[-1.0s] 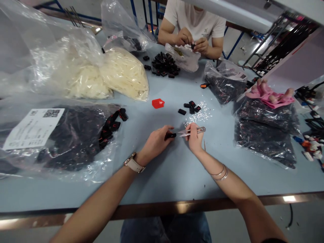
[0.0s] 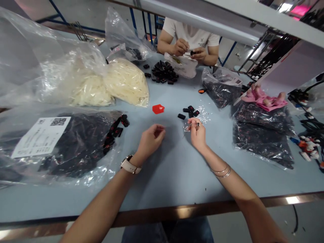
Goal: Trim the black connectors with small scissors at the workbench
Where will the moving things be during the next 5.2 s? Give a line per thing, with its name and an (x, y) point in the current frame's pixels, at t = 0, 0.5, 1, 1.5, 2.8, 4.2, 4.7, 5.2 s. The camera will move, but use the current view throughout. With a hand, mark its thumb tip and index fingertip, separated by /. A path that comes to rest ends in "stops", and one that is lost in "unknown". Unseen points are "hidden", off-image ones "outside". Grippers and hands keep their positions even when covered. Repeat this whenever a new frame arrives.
small metal scissors: (195, 124) (183, 116) (189, 126) (199, 127) (199, 127) (183, 139) (179, 141) (186, 135)
black connector: (181, 117) (180, 117) (173, 133) (173, 136) stops
left hand: (165, 132)/(164, 131) (168, 138)/(170, 136) (170, 135)/(170, 134) (171, 139)/(172, 137) stops
right hand: (193, 120)/(187, 122) (181, 118)/(178, 118) (182, 128)/(182, 127) (195, 129)/(196, 131) (195, 127)/(193, 126) (182, 139)/(175, 138) (180, 140)/(175, 140) (177, 135)/(175, 136)

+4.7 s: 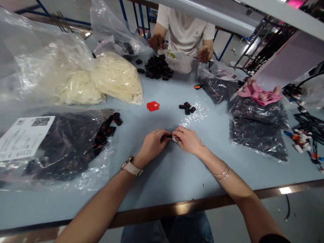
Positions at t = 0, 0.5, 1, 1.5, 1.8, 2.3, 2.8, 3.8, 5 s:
small metal scissors: (176, 138) (182, 132) (180, 135) (179, 139) (177, 142) (188, 135) (186, 138) (182, 137) (184, 136)
right hand: (177, 137)/(172, 137) (174, 132)/(171, 134) (173, 135)/(171, 135) (177, 136)/(172, 134) (175, 139)/(170, 135) (183, 131)/(175, 129) (182, 132)/(176, 137) (177, 131)/(174, 138) (180, 131)/(176, 137)

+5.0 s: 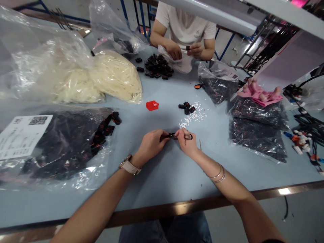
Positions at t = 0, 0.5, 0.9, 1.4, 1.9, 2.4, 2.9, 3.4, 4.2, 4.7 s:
small metal scissors: (183, 136) (181, 137) (190, 133) (188, 132) (197, 117) (189, 115) (192, 121) (188, 124) (185, 124) (177, 130)
black connector: (168, 136) (167, 136) (168, 132) (147, 129) (122, 126) stops
black connector: (186, 111) (186, 111) (186, 111) (186, 111) (186, 111) (181, 114) (166, 134) stops
left hand: (167, 138)/(167, 138) (167, 139)/(167, 138) (167, 134)/(164, 134) (129, 119)/(123, 117) (161, 129)/(161, 129) (163, 133)/(165, 130) (166, 136)/(168, 133) stops
right hand: (179, 131)/(175, 137) (176, 131)/(174, 137) (192, 124)/(184, 132) (189, 124)/(183, 133) (194, 112)/(191, 116) (184, 118)/(184, 118) (188, 124)/(186, 124) (185, 127)/(185, 129) (184, 126)/(185, 130) (170, 132)/(169, 134)

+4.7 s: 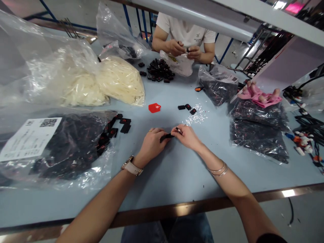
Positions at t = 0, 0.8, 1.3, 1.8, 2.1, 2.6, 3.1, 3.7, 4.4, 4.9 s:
small metal scissors: (179, 131) (177, 134) (177, 137) (175, 139) (181, 131) (183, 132) (182, 133) (179, 135) (182, 134) (178, 135)
right hand: (172, 133)/(171, 135) (171, 135)/(170, 135) (174, 138)/(169, 137) (172, 139)/(171, 140) (173, 129)/(170, 132) (180, 124)/(175, 134) (177, 127)/(173, 136) (174, 130)/(174, 138) (178, 127)/(174, 135) (172, 130)/(173, 138)

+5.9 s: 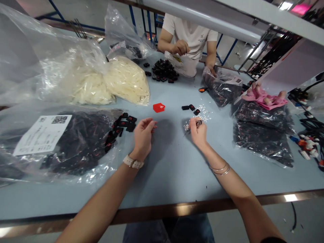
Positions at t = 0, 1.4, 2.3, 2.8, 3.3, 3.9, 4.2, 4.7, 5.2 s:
small metal scissors: (196, 124) (192, 126) (186, 129) (181, 132) (178, 135) (178, 136) (178, 138) (178, 137) (188, 135)
black connector: (185, 107) (171, 133) (171, 134) (170, 134) (170, 134) (169, 135) (169, 134) (169, 135) (172, 134)
left hand: (155, 122)/(150, 120) (170, 135)/(172, 133) (170, 136)/(173, 133) (171, 136)/(171, 135) stops
right hand: (193, 118)/(189, 127) (188, 128)/(187, 128) (179, 130)/(177, 131) (176, 133)/(172, 134) (178, 134)/(173, 135) (177, 135)/(171, 134) (178, 135)/(172, 135) (176, 136)/(172, 136) (189, 125)/(179, 134)

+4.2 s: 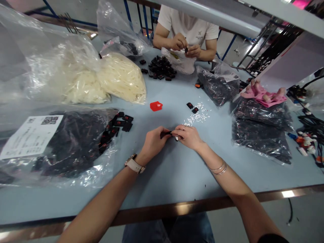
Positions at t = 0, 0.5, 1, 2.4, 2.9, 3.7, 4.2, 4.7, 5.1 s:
small metal scissors: (176, 137) (176, 136) (187, 133) (185, 133) (184, 133) (189, 131) (182, 122) (135, 122) (190, 104)
black connector: (167, 133) (167, 134) (170, 133) (169, 134) (168, 133) (170, 133) (173, 119) (127, 120) (126, 119)
left hand: (169, 135)/(169, 134) (168, 135)/(169, 134) (169, 135)/(168, 135) (168, 136)/(168, 136) (168, 136)/(168, 135) (169, 135)/(168, 135) (166, 129)/(164, 127) (167, 138)/(169, 138) (170, 138)/(172, 139)
right hand: (176, 134)/(171, 134) (174, 135)/(170, 135) (187, 124)/(177, 133) (181, 126)/(176, 133) (180, 126)/(176, 134) (188, 124)/(181, 130) (176, 121)/(174, 119) (135, 122)/(133, 122) (185, 104)/(188, 104)

